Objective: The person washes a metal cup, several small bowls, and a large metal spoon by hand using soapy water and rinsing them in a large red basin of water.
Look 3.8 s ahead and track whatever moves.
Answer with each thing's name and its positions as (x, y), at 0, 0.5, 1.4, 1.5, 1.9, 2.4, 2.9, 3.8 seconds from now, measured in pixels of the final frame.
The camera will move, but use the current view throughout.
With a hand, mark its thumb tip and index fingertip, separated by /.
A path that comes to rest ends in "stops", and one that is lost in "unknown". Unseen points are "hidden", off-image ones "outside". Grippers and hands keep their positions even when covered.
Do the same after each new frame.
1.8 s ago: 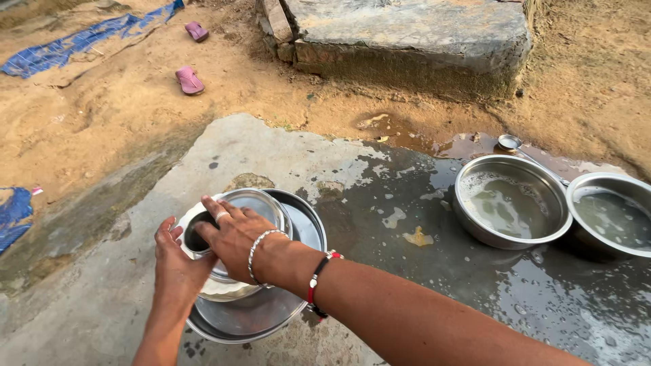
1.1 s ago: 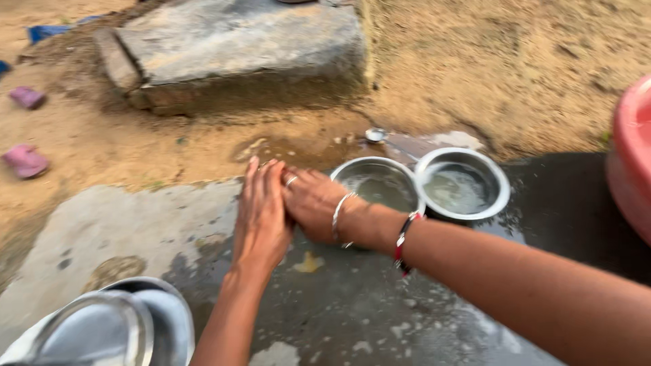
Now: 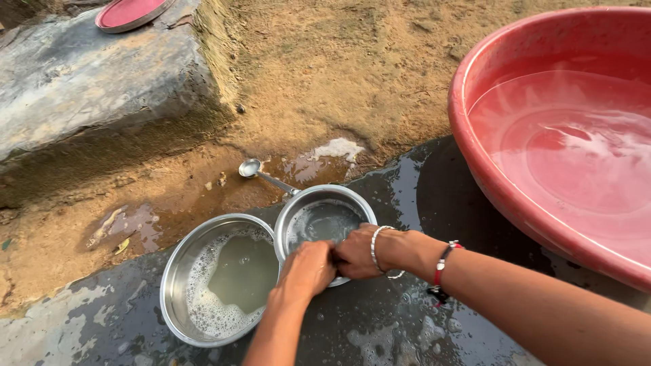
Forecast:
small steel bowl: hidden (319, 225) (323, 224) (320, 240) (300, 225) (290, 211) (286, 219) (303, 210)
left hand: (326, 261)/(333, 254) (296, 200)/(307, 217) (278, 214)/(287, 215) (282, 214)/(288, 215) (278, 228)/(279, 222) (264, 222)/(256, 206) (229, 211)/(275, 205) (292, 195)/(303, 210)
right hand: (342, 267)/(345, 257) (319, 191)/(320, 200) (312, 211)/(315, 211) (317, 243)/(321, 237) (318, 272)/(312, 264) (317, 269)/(294, 235) (281, 265)/(272, 244) (309, 181)/(309, 186)

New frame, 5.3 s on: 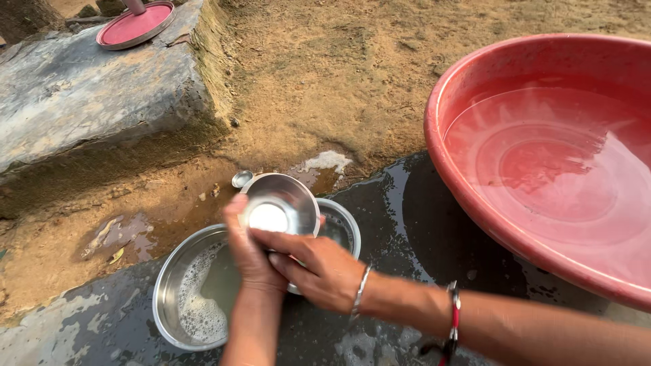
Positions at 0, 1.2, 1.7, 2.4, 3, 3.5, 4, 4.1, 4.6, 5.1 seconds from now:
small steel bowl: (279, 208) (300, 229) (263, 223) (281, 211) (283, 220) (275, 217) (285, 237) (276, 236) (281, 242) (282, 237)
left hand: (239, 192)/(274, 193) (286, 204)/(302, 228) (221, 227)/(243, 207) (252, 200)/(268, 197) (251, 208)/(260, 193) (278, 197)/(275, 199) (245, 214)/(278, 217) (233, 221)/(264, 218) (243, 220)/(270, 212) (240, 214)/(282, 212)
right hand: (282, 255)/(264, 218) (297, 197)/(297, 205) (270, 188)/(271, 193) (282, 270)/(281, 214) (290, 275)/(279, 258) (280, 229)/(279, 236) (285, 293)/(287, 255) (278, 288)/(281, 277) (290, 309)/(275, 254) (292, 297)/(268, 251)

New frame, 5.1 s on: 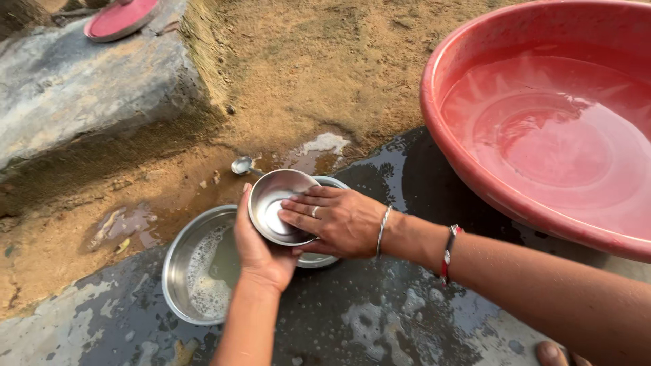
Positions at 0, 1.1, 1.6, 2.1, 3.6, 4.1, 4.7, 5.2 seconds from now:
small steel bowl: (284, 207) (274, 207) (317, 224) (332, 202) (283, 205) (279, 193) (304, 213) (299, 202)
left hand: (243, 189)/(283, 186) (225, 191)/(273, 187) (290, 198)/(301, 210) (300, 194)/(307, 193) (256, 195)/(275, 183) (234, 197)/(264, 183) (268, 188)/(300, 186) (261, 181)/(277, 176)
right hand: (296, 261)/(272, 218) (302, 248)/(297, 233) (432, 84)/(424, 91) (447, 88)/(447, 94) (282, 199)/(290, 201) (281, 241)/(285, 195) (305, 216)/(304, 189) (304, 174)/(324, 187)

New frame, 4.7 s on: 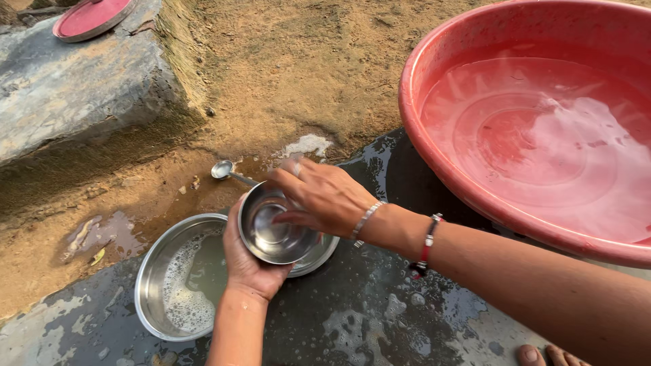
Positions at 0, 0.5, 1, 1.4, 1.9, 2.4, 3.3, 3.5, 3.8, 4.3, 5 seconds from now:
small steel bowl: (278, 223) (273, 210) (296, 220) (263, 199) (279, 192) (261, 181) (252, 194) (257, 197) (249, 203) (255, 206) (256, 209)
left hand: (239, 197)/(274, 193) (230, 190)/(250, 184) (272, 208)/(275, 195) (252, 205)/(262, 214) (309, 223)/(310, 194) (255, 180)/(270, 164) (212, 176)/(243, 170) (211, 183)/(234, 181) (202, 170)/(235, 162) (225, 182)/(243, 179) (223, 190)/(234, 184)
right hand: (278, 226)/(277, 198) (278, 181)/(300, 193) (289, 196)/(304, 185) (289, 206)/(292, 225) (299, 170)/(294, 169) (246, 162)/(250, 154) (248, 247)/(253, 213) (238, 245)/(224, 224) (267, 253)/(259, 234) (282, 246)/(257, 215) (297, 305)/(276, 226)

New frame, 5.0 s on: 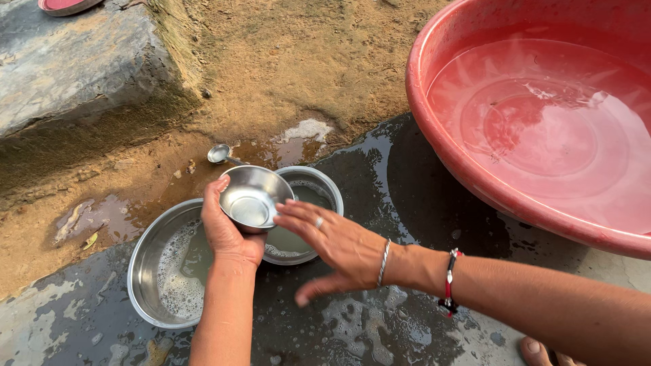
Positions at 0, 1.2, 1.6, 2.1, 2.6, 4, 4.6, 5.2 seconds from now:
small steel bowl: (255, 198) (258, 191) (238, 185) (239, 179) (255, 167) (240, 165) (244, 179) (237, 185)
left hand: (221, 179)/(232, 173) (209, 172)/(235, 169) (186, 177)/(213, 157) (208, 142)/(223, 129) (223, 157)/(241, 156) (196, 175)/(220, 153) (201, 163)/(225, 153) (193, 165)/(223, 158)
right hand: (298, 298)/(276, 217) (244, 228)/(236, 198) (270, 222)/(254, 208) (239, 183)/(224, 175) (266, 138)/(267, 130) (265, 128)/(261, 148) (247, 239)/(235, 177) (275, 218)/(247, 213)

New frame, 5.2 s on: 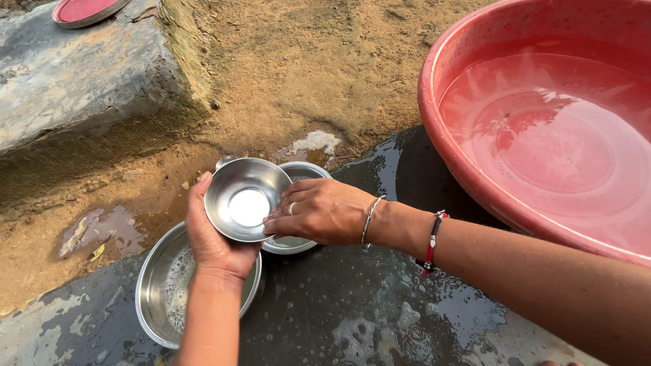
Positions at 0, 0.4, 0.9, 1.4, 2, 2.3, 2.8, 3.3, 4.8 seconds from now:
small steel bowl: (247, 199) (281, 223) (280, 185) (293, 227) (455, 106) (482, 166) (412, 105) (253, 211) hidden
left hand: (204, 178)/(233, 171) (256, 208)/(259, 188) (248, 179)/(248, 151) (268, 211)/(277, 184) (426, 123)/(410, 105) (424, 132)/(411, 121) (316, 190)/(331, 182) (211, 205)/(249, 188) (210, 196)/(232, 181)
right hand: (285, 234)/(257, 228) (273, 198)/(279, 168) (305, 174)/(299, 196) (293, 196)/(305, 195) (444, 149)/(441, 138) (491, 189)/(489, 187) (418, 153)/(402, 140) (261, 257)/(256, 201) (196, 212)/(190, 220)

